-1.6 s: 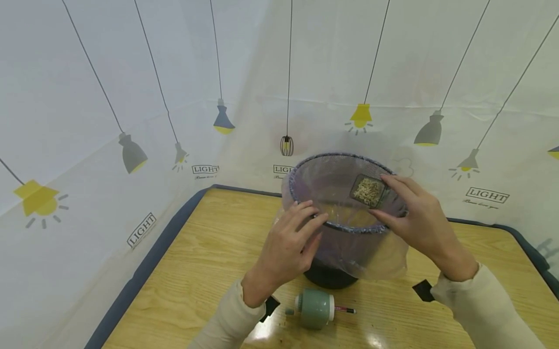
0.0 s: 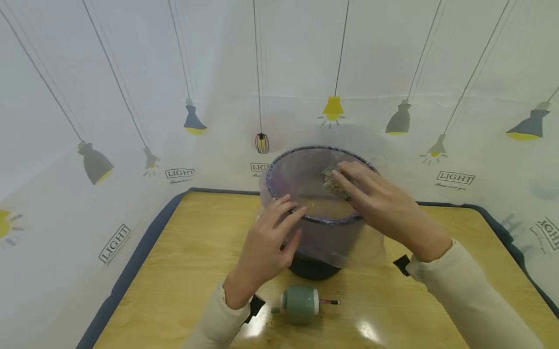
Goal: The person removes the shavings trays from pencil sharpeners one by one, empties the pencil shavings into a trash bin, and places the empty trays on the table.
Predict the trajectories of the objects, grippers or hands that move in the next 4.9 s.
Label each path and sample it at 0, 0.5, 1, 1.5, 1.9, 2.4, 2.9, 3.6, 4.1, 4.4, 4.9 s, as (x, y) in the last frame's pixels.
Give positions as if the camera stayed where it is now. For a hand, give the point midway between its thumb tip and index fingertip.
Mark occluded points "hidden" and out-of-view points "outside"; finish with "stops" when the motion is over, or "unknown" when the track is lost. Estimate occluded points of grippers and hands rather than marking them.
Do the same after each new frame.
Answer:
translucent gray shavings tray: (335, 182) (331, 178) (328, 178) (329, 176) (332, 176) (336, 177) (351, 182) (378, 194) (393, 215) (397, 231) (389, 255)
left hand: (303, 218) (306, 219) (304, 219) (300, 219) (299, 218) (297, 217) (295, 220) (290, 228) (277, 232) (271, 233) (261, 236)
right hand: (340, 188) (346, 188) (342, 190) (343, 189) (348, 184) (351, 183) (357, 186) (385, 197) (398, 217) (402, 231) (393, 255)

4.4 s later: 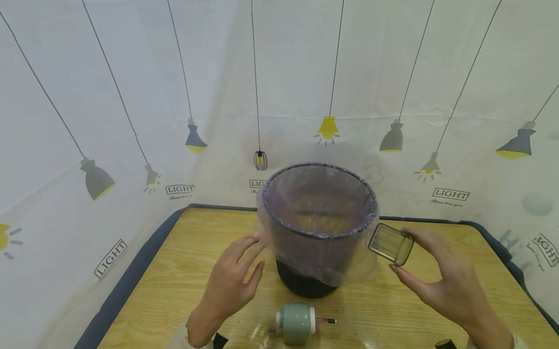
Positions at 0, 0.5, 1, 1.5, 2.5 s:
translucent gray shavings tray: (390, 244) (385, 269) (370, 296) (363, 322) (364, 331)
left hand: (267, 247) (258, 250) (254, 254) (253, 255) (249, 258)
right hand: (395, 244) (388, 269) (372, 294) (367, 315) (368, 323)

